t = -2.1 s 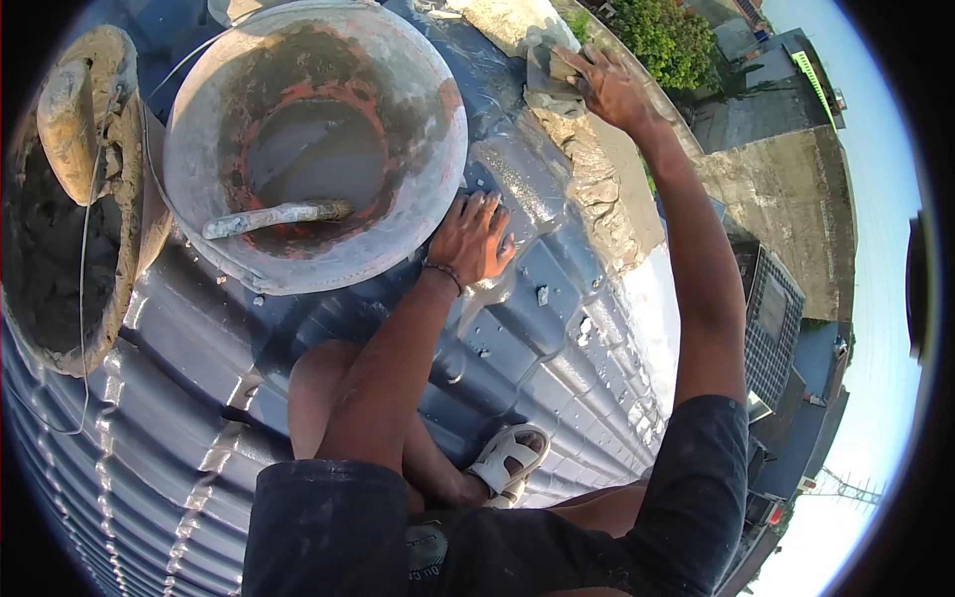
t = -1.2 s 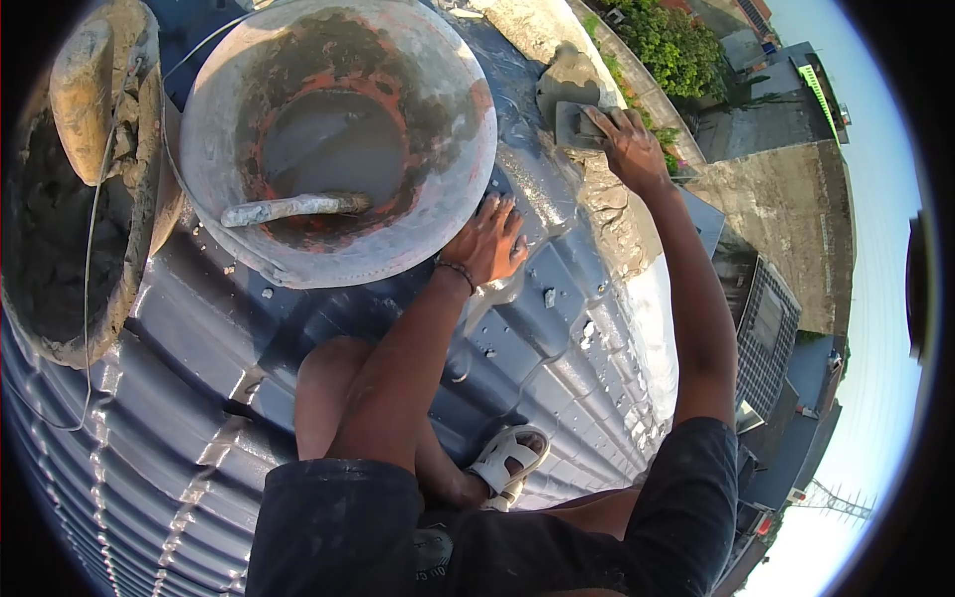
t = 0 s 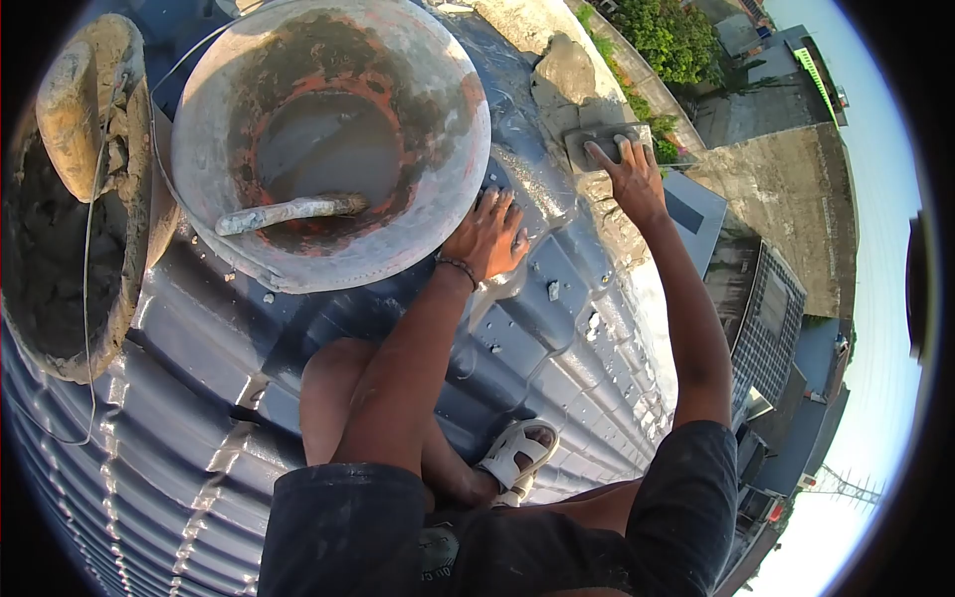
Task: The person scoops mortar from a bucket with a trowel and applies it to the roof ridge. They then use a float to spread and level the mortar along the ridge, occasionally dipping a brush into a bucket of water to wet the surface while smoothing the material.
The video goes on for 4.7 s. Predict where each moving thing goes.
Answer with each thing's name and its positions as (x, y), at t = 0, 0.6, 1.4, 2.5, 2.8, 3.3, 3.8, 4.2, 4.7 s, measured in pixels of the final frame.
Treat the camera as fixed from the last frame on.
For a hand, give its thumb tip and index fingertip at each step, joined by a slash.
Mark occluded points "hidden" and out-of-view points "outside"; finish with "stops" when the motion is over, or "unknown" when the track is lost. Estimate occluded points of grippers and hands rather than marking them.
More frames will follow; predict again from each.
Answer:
rectangular plastering float: (607, 146) (640, 160) (629, 190) (606, 126) (632, 115) (619, 82) (581, 96) (558, 42) (572, 48)
right hand: (621, 170)/(589, 143) (645, 175)/(616, 152) (629, 219)/(609, 192) (618, 153)/(587, 130) (642, 139)/(622, 106) (630, 105)/(623, 68) (598, 115)/(565, 89) (575, 56)/(546, 27) (581, 67)/(564, 29)

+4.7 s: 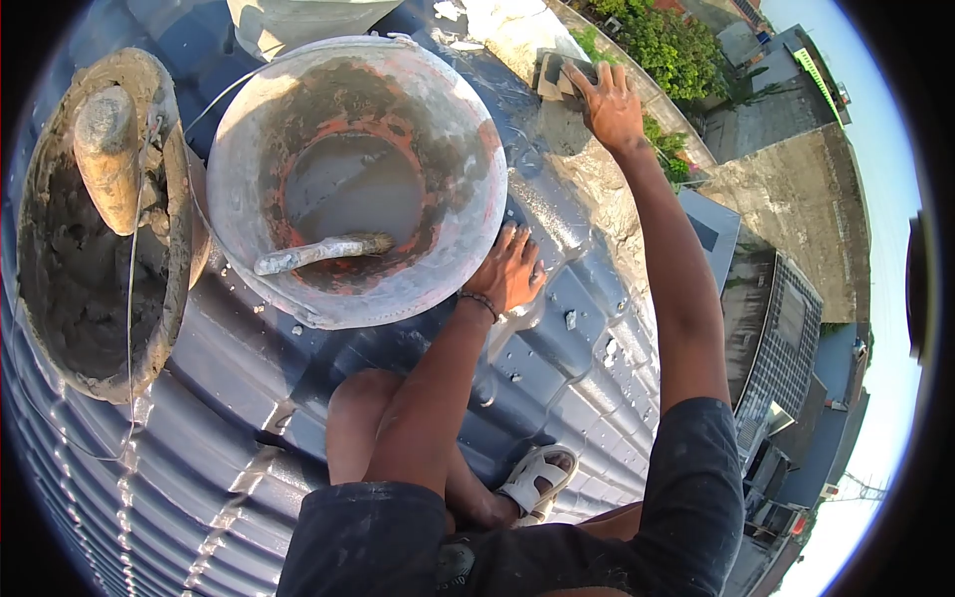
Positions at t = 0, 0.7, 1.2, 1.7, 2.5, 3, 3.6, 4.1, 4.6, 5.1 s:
rectangular plastering float: (579, 82) (591, 130) (618, 147) (621, 121) (597, 59) (558, 46) (519, 33) (523, 56) (527, 52) (566, 140)
right hand: (589, 100)/(571, 64) (600, 140)/(581, 109) (628, 163)/(606, 133) (628, 139)/(621, 108) (608, 80)/(601, 45) (569, 57)/(530, 32) (530, 45)/(494, 33) (538, 75)/(525, 40) (533, 73)/(530, 39) (566, 162)/(571, 125)

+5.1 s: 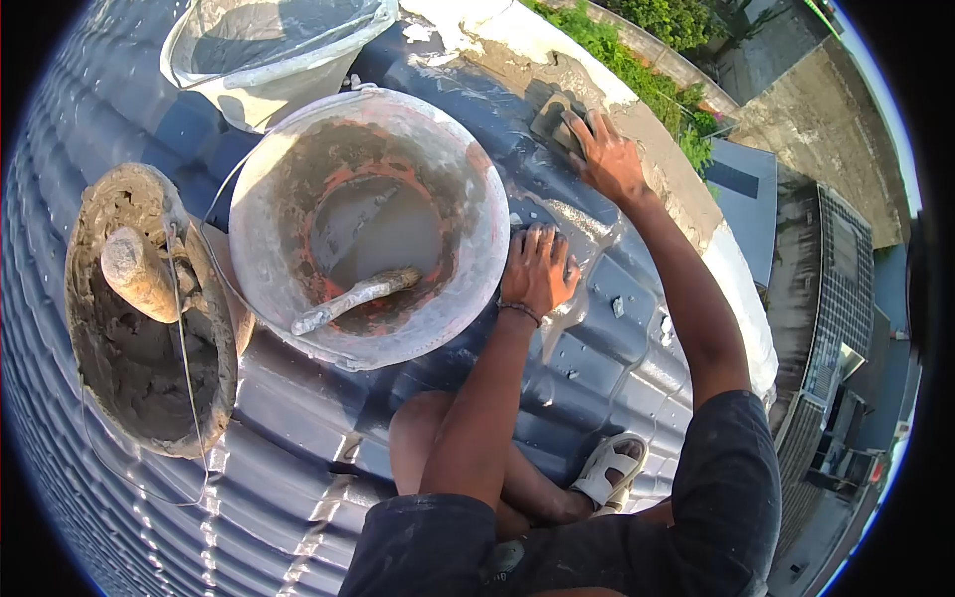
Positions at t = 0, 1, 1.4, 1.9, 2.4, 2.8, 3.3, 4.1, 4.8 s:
rectangular plastering float: (569, 130) (504, 53) (508, 48) (506, 42) (616, 91) (544, 43) (509, 63) (562, 55) (617, 103)
right hand: (575, 152)/(569, 114) (518, 66)/(499, 40) (512, 69)/(516, 32) (512, 64)/(508, 25) (606, 104)/(624, 71) (545, 55)/(557, 20) (519, 82)/(511, 49) (558, 62)/(590, 39) (625, 85)/(648, 98)

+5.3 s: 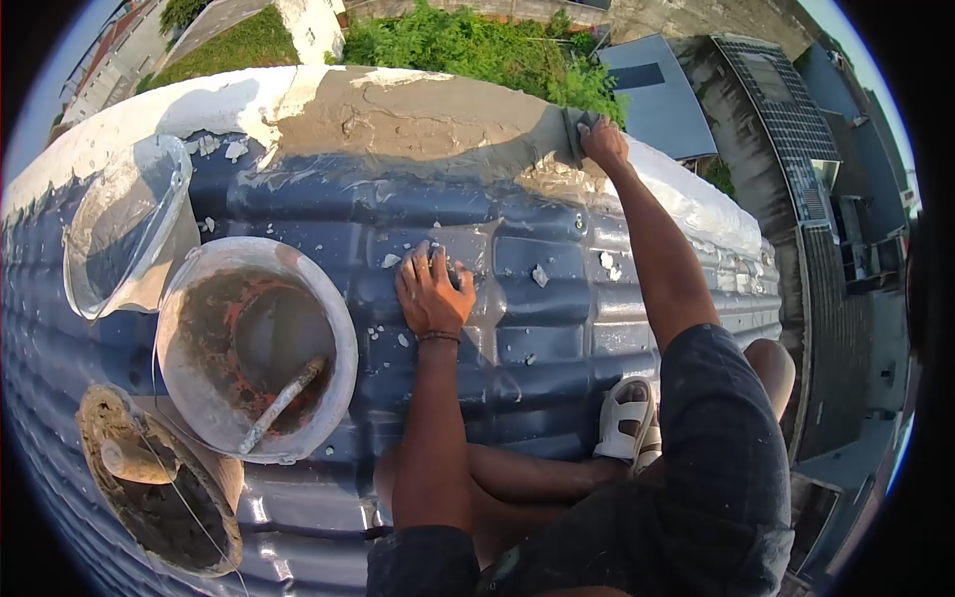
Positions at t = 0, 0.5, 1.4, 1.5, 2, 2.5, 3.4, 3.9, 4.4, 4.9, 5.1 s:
rectangular plastering float: (582, 136) (580, 125) (627, 173) (628, 172) (614, 167) (601, 165) (493, 91) (544, 109) (545, 55) (597, 155) (590, 153)
right hand: (579, 126)/(603, 117) (583, 109)/(599, 116) (644, 169)/(636, 159) (646, 170)/(639, 160) (629, 162)/(620, 157) (616, 159)/(611, 152) (513, 81)/(508, 72) (547, 95)/(568, 92) (558, 56)/(553, 45) (609, 150)/(608, 139) (600, 149)/(610, 141)

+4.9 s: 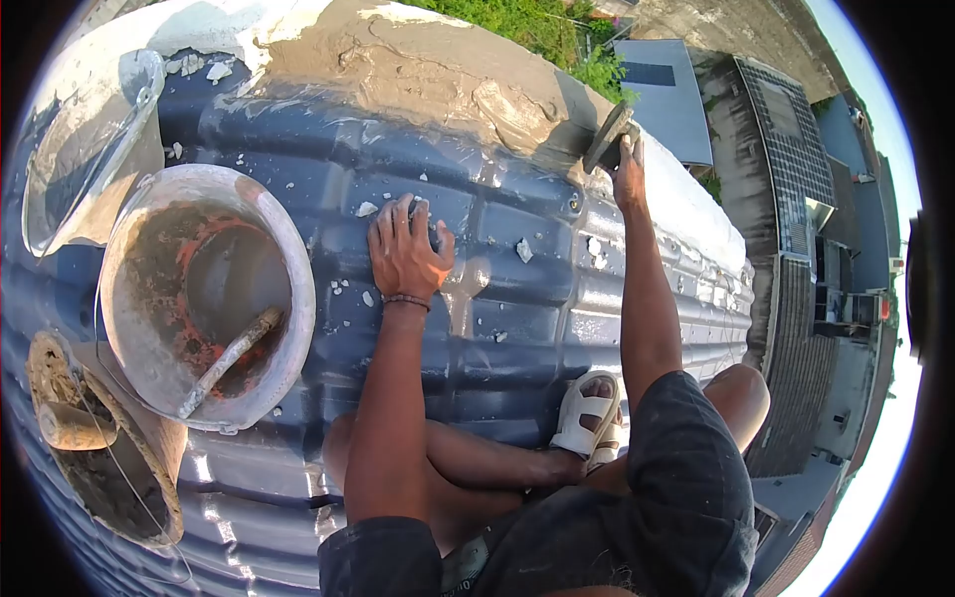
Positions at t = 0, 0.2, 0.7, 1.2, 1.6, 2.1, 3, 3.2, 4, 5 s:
rectangular plastering float: (607, 137) (600, 134) (544, 114) (512, 97) (513, 18) (429, 20) (501, 77) (472, 45) (467, 6) (546, 110)
right hand: (623, 135)/(622, 124) (612, 132)/(623, 127) (558, 110)/(579, 105) (530, 90)/(540, 85) (542, 14)/(525, 4) (420, 8)/outside (511, 65)/(540, 74) (496, 31)/(494, 34) outside (561, 109)/(578, 107)

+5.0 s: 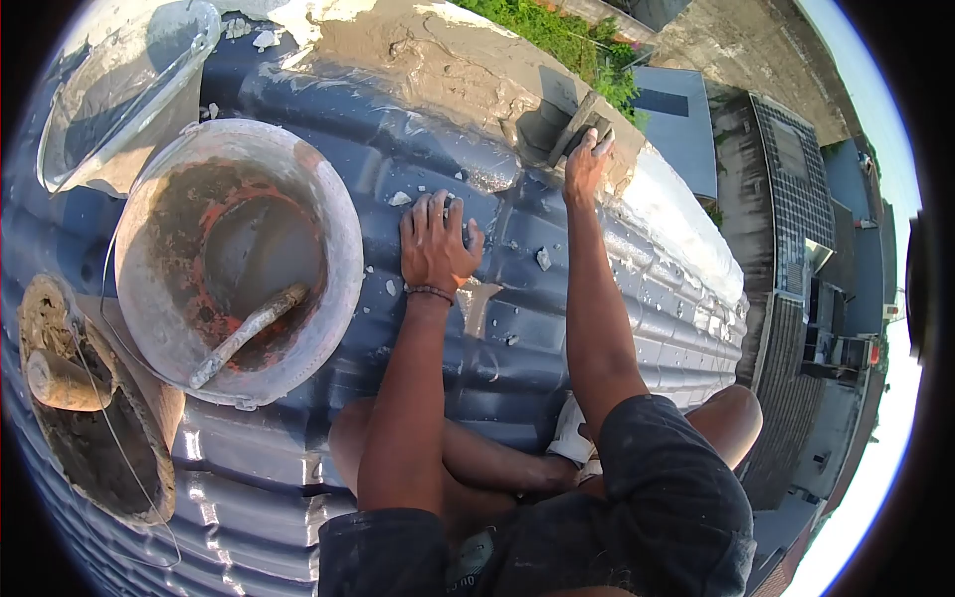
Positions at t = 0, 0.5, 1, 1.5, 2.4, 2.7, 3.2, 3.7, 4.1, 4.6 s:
rectangular plastering float: (579, 128) (553, 114) (513, 85) (438, 52) (495, 33) (475, 24) (537, 93) (518, 122) (522, 112) (531, 110)
right hand: (594, 129)/(608, 129) (568, 111)/(582, 112) (524, 78)/(549, 75) (436, 47)/(476, 46) (498, 15)/(505, 31) (465, 2)/outside (555, 114)/(565, 75) (532, 146)/(527, 113) (524, 122)/(524, 91) (538, 130)/(548, 99)

